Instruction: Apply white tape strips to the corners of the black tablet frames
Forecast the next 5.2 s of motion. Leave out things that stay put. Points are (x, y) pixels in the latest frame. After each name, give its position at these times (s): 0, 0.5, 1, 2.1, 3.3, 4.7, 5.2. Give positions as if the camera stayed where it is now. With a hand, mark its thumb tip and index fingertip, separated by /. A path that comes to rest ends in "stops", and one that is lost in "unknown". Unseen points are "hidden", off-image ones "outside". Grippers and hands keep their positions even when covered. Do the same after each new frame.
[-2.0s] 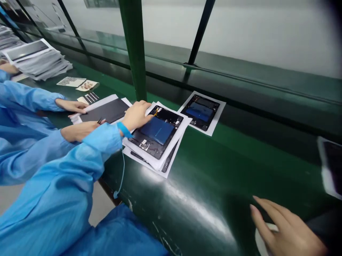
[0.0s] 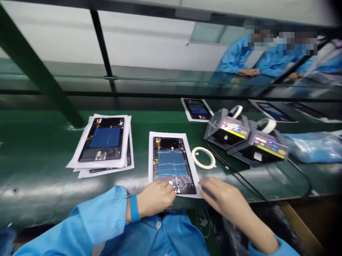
small white tape strip: (258, 156) (259, 152) (223, 160) (158, 137) (156, 138) hidden hidden
left hand: (171, 196)/(168, 197) (168, 195)/(170, 197) (172, 188)/(165, 183) (164, 157)/(161, 145) (163, 156)/(160, 147) (161, 152)/(161, 143) (161, 151)/(161, 143)
right hand: (204, 186)/(199, 185) (263, 164)/(261, 154) (228, 171)/(221, 167) (164, 143)/(163, 142) (162, 144)/(161, 143) (241, 158)/(248, 146) (228, 139)/(230, 138)

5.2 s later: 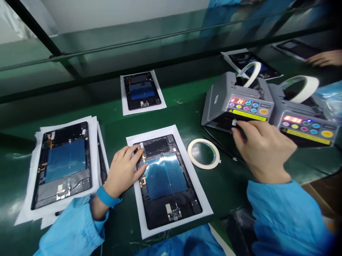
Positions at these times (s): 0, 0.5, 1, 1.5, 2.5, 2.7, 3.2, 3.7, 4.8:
small white tape strip: (234, 122) (192, 150) hidden hidden hidden hidden hidden hidden hidden
left hand: (145, 163)/(143, 150) (147, 165)/(145, 153) (176, 155)/(171, 154) (176, 150)/(172, 153) (175, 151)/(172, 154) (175, 151)/(172, 153) (174, 152)/(173, 154) (175, 152)/(172, 153) (175, 153)/(173, 156)
right hand: (233, 128)/(237, 124) (196, 148)/(196, 147) (181, 153)/(177, 147) (181, 153)/(178, 147) (181, 158)/(176, 148) (180, 158)/(176, 148) (182, 158)/(177, 149) (182, 158)/(177, 149) (182, 159)/(179, 152)

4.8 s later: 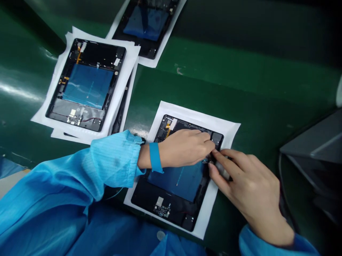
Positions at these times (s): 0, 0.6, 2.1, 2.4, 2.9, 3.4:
right hand: (211, 163)/(213, 153) (212, 164)/(214, 153) (219, 150)/(223, 142) (219, 150)/(223, 142) (215, 148)/(218, 144) (214, 149)/(215, 148)

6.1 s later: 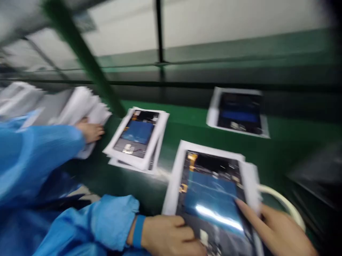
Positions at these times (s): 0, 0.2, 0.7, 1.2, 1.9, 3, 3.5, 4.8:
black tablet frame on white sheet: (213, 205) (212, 191) (211, 196) stops
left hand: outside/(197, 252) (195, 232)/(201, 231) (195, 233)/(200, 233) (195, 226)/(192, 219) (197, 172)/(196, 157) (227, 171)/(226, 174) (234, 171)/(230, 173) (236, 175)/(227, 177)
right hand: (213, 192)/(218, 189) outside outside unknown

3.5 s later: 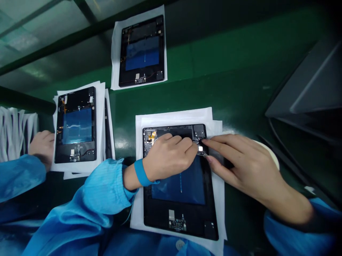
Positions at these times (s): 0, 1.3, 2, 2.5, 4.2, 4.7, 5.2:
small white tape strip: outside outside outside outside outside (330, 193) (229, 184)
left hand: (193, 146)/(191, 147) (196, 149)/(190, 151) (193, 146)/(191, 149) (193, 147)/(190, 150) (190, 148)/(197, 141) (192, 141)/(192, 146) (186, 152)/(182, 153)
right hand: (208, 155)/(203, 144) (203, 158)/(200, 144) (205, 148)/(204, 138) (203, 148)/(204, 140) unknown

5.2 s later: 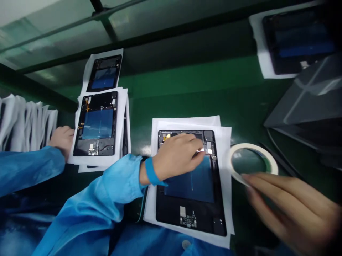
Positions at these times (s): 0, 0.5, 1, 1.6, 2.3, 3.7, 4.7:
black tablet frame on white sheet: (105, 75) (105, 75) (105, 75) (105, 75) (87, 81) (195, 183) (191, 181)
small white tape strip: (240, 178) (170, 135) (169, 137) (167, 139) (165, 141) hidden hidden
small white tape strip: hidden hidden hidden hidden hidden outside (257, 196)
left hand: (200, 149)/(196, 151) (169, 153)/(168, 141) (168, 153)/(167, 143) (103, 131)/(102, 117) (98, 78)/(91, 73) (179, 231)/(186, 216) (176, 190)/(170, 167)
right hand: (245, 186)/(242, 179) (173, 137)/(171, 133) (172, 140)/(170, 136) (171, 144)/(168, 137) (179, 154)/(166, 148) (226, 204)/(212, 188) (250, 194)/(242, 185)

